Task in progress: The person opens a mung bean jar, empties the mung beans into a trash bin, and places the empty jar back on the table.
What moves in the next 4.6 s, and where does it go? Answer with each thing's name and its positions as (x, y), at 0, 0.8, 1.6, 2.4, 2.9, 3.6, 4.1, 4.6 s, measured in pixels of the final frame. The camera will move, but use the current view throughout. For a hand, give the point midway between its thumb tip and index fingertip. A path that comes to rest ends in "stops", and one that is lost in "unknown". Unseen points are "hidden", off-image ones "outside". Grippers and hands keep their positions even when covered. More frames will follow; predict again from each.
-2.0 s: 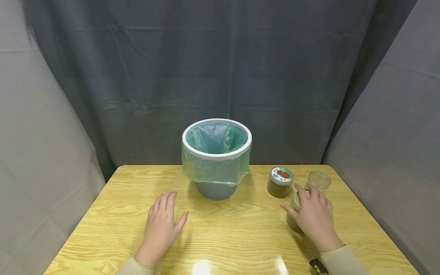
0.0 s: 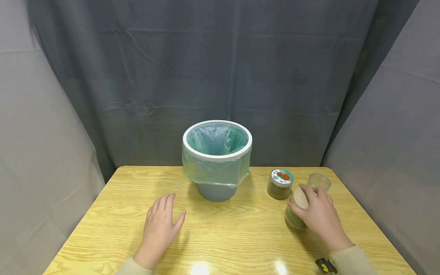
clear jar of mung beans: (298, 212) (292, 198) (272, 192) (249, 198) (235, 208) (228, 216) stops
beige round jar lid: (307, 199) (300, 185) (280, 180) (256, 188) (243, 199) (236, 208) stops
left hand: (187, 202) (190, 197) (200, 188) (215, 195) (227, 203) (238, 216) stops
right hand: (299, 193) (292, 179) (274, 173) (250, 182) (238, 193) (231, 202) stops

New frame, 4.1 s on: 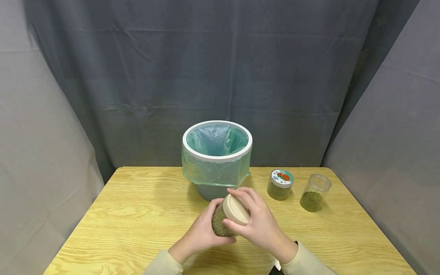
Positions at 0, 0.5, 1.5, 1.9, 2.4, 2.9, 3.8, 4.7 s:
right hand: (231, 203) (232, 200) (235, 197) (234, 201) (232, 202) (238, 199) (239, 207) (242, 217)

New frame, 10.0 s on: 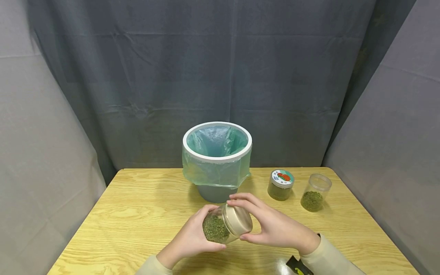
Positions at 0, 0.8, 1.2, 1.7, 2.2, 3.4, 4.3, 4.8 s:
clear jar of mung beans: (221, 225) (222, 225) (219, 219) (213, 212) (211, 210) (211, 210) (204, 202) (199, 192)
beige round jar lid: (238, 218) (239, 218) (250, 208) (264, 211) (275, 221) (280, 226) stops
left hand: (230, 224) (231, 225) (225, 219) (220, 215) (218, 213) (219, 212) (211, 202) (206, 192)
right hand: (240, 218) (240, 214) (250, 204) (261, 205) (271, 218) (276, 226) (269, 195) (266, 161)

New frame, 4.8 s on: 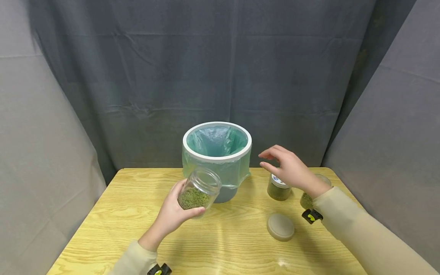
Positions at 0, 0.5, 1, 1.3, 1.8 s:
clear jar of mung beans: (199, 192) (197, 185) (194, 180) (194, 178) (191, 178)
left hand: (206, 192) (204, 186) (199, 180) (198, 178) (196, 177)
right hand: (265, 161) (260, 141) (254, 138) (252, 140) (251, 140)

